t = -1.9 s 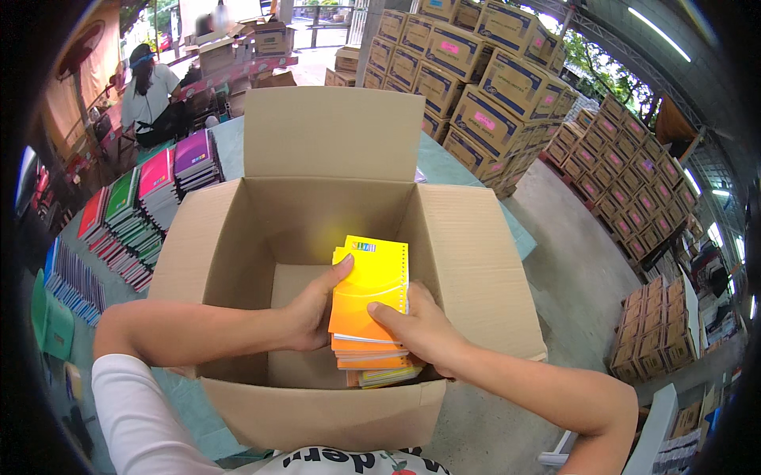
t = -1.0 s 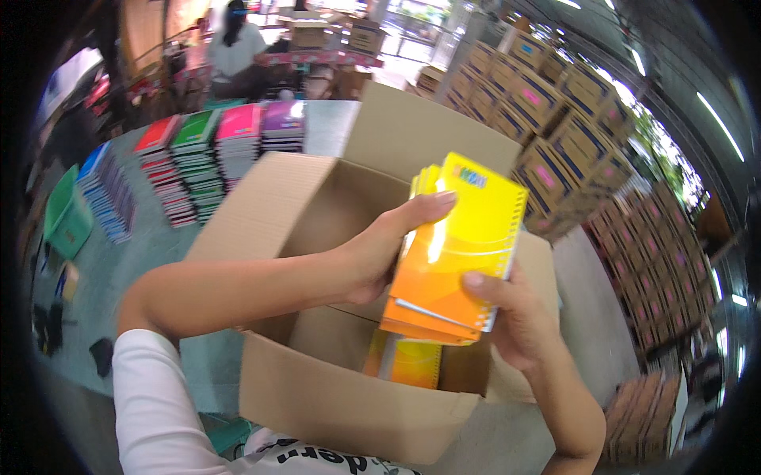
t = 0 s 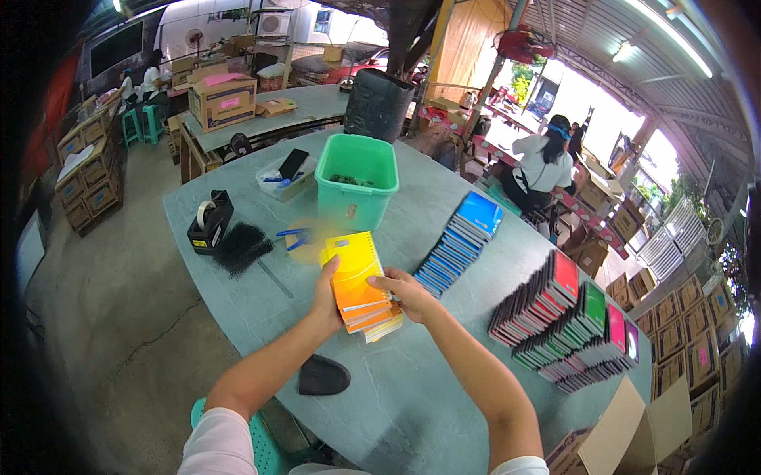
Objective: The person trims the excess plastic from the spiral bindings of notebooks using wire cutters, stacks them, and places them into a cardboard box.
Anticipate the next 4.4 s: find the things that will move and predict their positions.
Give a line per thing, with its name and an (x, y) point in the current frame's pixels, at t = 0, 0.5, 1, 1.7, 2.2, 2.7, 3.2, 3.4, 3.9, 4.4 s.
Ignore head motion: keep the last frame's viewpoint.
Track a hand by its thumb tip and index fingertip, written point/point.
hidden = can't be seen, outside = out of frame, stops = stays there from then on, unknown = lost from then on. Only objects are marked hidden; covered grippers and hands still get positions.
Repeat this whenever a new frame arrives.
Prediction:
stack of yellow-orange notebooks: (359, 283) (344, 276) (347, 277) (344, 269) stops
large open cardboard box: (624, 437) (624, 437) (624, 437) (624, 437) (624, 437) (607, 474) stops
left hand: (336, 257)/(361, 259) (316, 261)/(310, 267) (331, 257)/(335, 260) (564, 392)/(580, 377) outside outside outside outside outside outside

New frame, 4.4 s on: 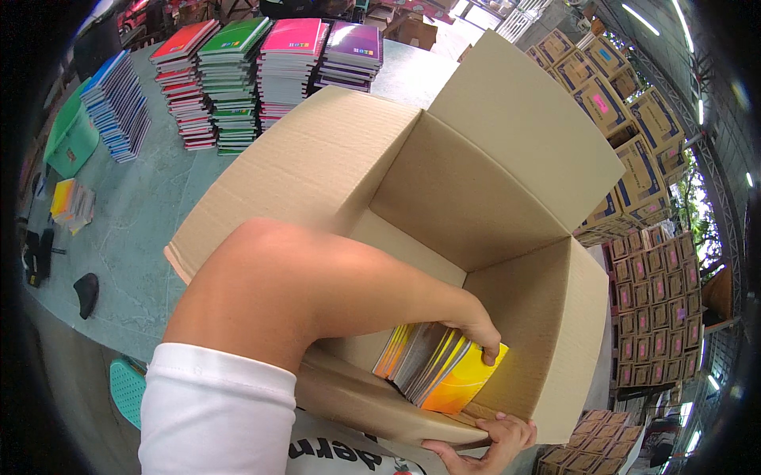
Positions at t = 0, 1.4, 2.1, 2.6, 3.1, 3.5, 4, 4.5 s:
stack of yellow-orange notebooks: (458, 374) (459, 373) (453, 365) hidden (47, 259) (73, 241) (75, 247) (75, 247)
stack of yellow-orange notebooks: (395, 354) (395, 354) (395, 354) (395, 354) (395, 354) (395, 354) (395, 354) (415, 364)
large open cardboard box: (422, 261) (391, 251) (473, 285) (415, 332) (388, 290) (438, 282) (392, 332) (492, 335)
left hand: (493, 372)/(475, 361) (495, 371)/(475, 364) (476, 363)/(459, 355) unknown
right hand: (424, 444)/(481, 420) (425, 446)/(487, 421) (425, 439)/(477, 420) (436, 426)/(497, 405) (472, 402)/(522, 387) (496, 398)/(531, 382) (415, 440)/(456, 438) (396, 461)/(418, 458)

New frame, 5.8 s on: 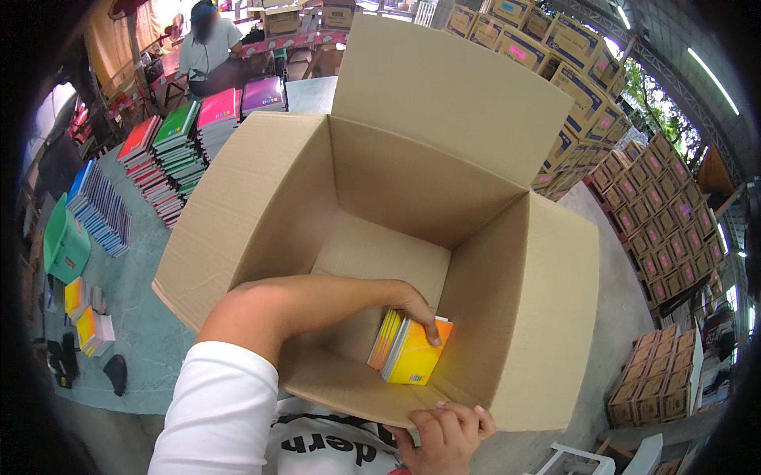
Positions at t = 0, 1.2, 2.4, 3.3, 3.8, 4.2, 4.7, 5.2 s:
stack of yellow-orange notebooks: (411, 349) (48, 305) (71, 328) stops
large open cardboard box: (386, 255) (428, 129) (296, 157) stops
teal plastic stool: (204, 456) (204, 456) (204, 456) (163, 444) (130, 428) (130, 428) (130, 428) hidden
black plastic spiral coil: hidden hidden (80, 353) (80, 353) (80, 353) (80, 353) (102, 368) (105, 353)
right hand: (404, 428)/(413, 415) (490, 165)/(494, 133) (158, 356)/(151, 332) (153, 349)/(148, 328) (157, 347)/(155, 331) (166, 342)/(168, 329) (130, 338)/(129, 320) (133, 339)/(135, 321)

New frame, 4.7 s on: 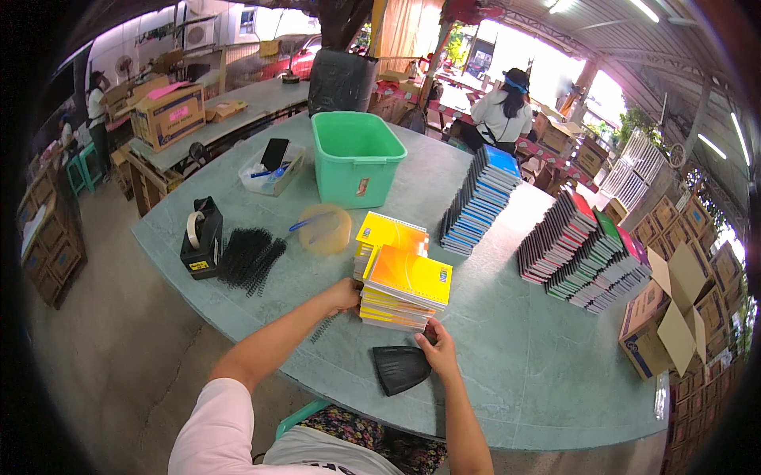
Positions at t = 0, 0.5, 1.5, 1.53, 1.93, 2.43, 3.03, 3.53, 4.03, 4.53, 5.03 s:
black rounded rubber pad: (401, 368) (401, 368) (333, 326) (330, 311) (329, 290) stops
black plastic spiral coil: (322, 328) (319, 307) (267, 264) (267, 264) (286, 281) (314, 303) (352, 331) (343, 327) (345, 326) stops
single yellow-orange punched notebook: (409, 275) (409, 275) (409, 275) (409, 275) (424, 279) (423, 349) (407, 340) (396, 344) (397, 337) (393, 339) (391, 340)
left hand: (365, 298)/(369, 295) (340, 273)/(343, 267) (329, 330)/(320, 308) (326, 316)/(316, 296) (324, 255)/(323, 235) (334, 278)/(329, 254) (353, 334)/(353, 333) (350, 333)/(351, 326) (342, 334)/(347, 316) (352, 337)/(350, 328) (350, 331)/(350, 332)
right hand: (416, 335)/(424, 317) (418, 338)/(434, 323) (389, 337)/(396, 318) (400, 322)/(408, 303) (416, 305)/(418, 284) (435, 357)/(431, 343) (386, 343)/(383, 328) (362, 339)/(371, 333) stops

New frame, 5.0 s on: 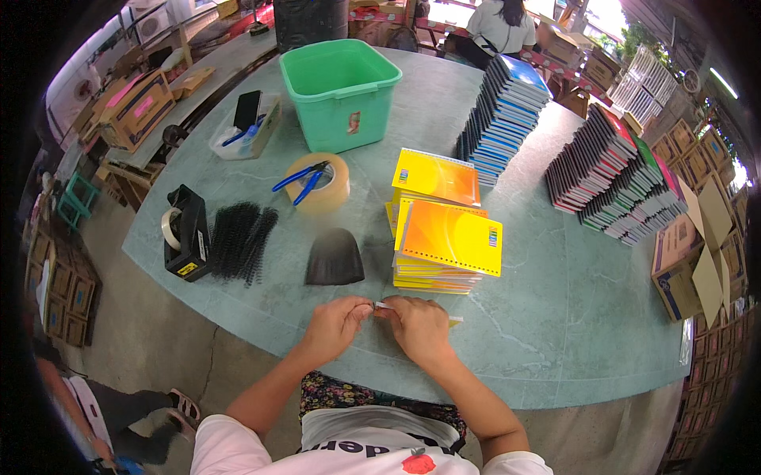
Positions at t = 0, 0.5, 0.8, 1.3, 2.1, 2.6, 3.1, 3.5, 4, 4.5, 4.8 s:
black rounded rubber pad: (334, 259) (334, 259) (334, 259) (337, 257) (367, 298) (381, 368) stops
black plastic spiral coil: (366, 306) (367, 304) (366, 307) (338, 315) (337, 301) (337, 291) (369, 296) (371, 301) (345, 286) (351, 297) (352, 297)
left hand: (368, 309)/(368, 308) (368, 309)/(366, 299) (364, 313)/(365, 300) (345, 264)/(334, 236) (362, 309)/(372, 283) (374, 306)/(378, 294) (364, 303)/(365, 300) (364, 309)/(362, 300) (382, 321)/(377, 303) (385, 363)/(383, 334) (384, 364)/(382, 334)
right hand: (387, 312)/(390, 307) (385, 314)/(384, 306) (383, 314)/(386, 301) (374, 309)/(378, 297) (432, 318)/(432, 308) (401, 316)/(393, 299) (401, 305)/(396, 291) (388, 308)/(393, 296) (396, 305)/(401, 294) (400, 306)/(404, 295) (403, 307)/(406, 296)

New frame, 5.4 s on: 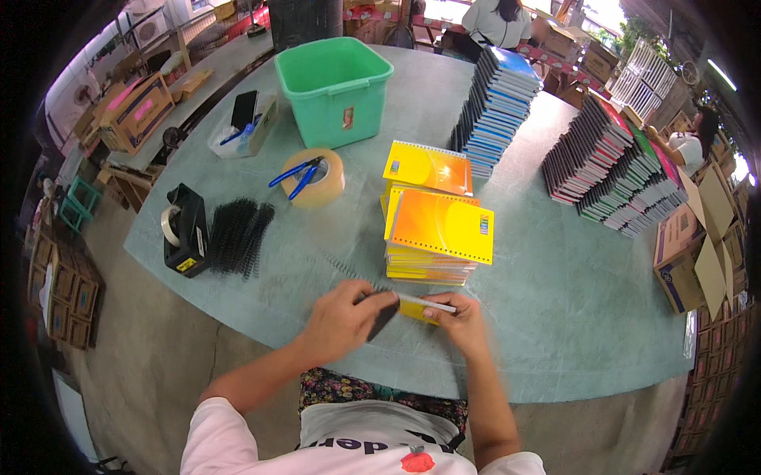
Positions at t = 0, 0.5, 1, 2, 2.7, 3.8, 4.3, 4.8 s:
black rounded rubber pad: (379, 315) (384, 318) (382, 307) (381, 352) (381, 352) (373, 294) (390, 306) (407, 300)
black plastic spiral coil: (354, 275) (357, 277) (340, 274) (365, 277) (351, 291) (402, 302) (414, 295) (428, 305)
single yellow-orange punched notebook: (416, 306) (411, 305) (409, 304) (405, 301) (390, 305) (405, 307) (417, 303) (422, 308)
left hand: (370, 315)/(389, 295) (370, 308)/(386, 292) (370, 300)/(376, 282) (380, 304)/(381, 286) (373, 325)/(371, 312) (376, 303)/(383, 284) (388, 306)/(397, 285) (404, 307)/(417, 289)
right hand: (425, 311)/(424, 301) (417, 310)/(417, 303) (416, 308)/(418, 301) (418, 306)/(409, 289) (410, 304)/(410, 293) (416, 314)/(411, 302) (421, 310)/(420, 297) (419, 313)/(418, 298)

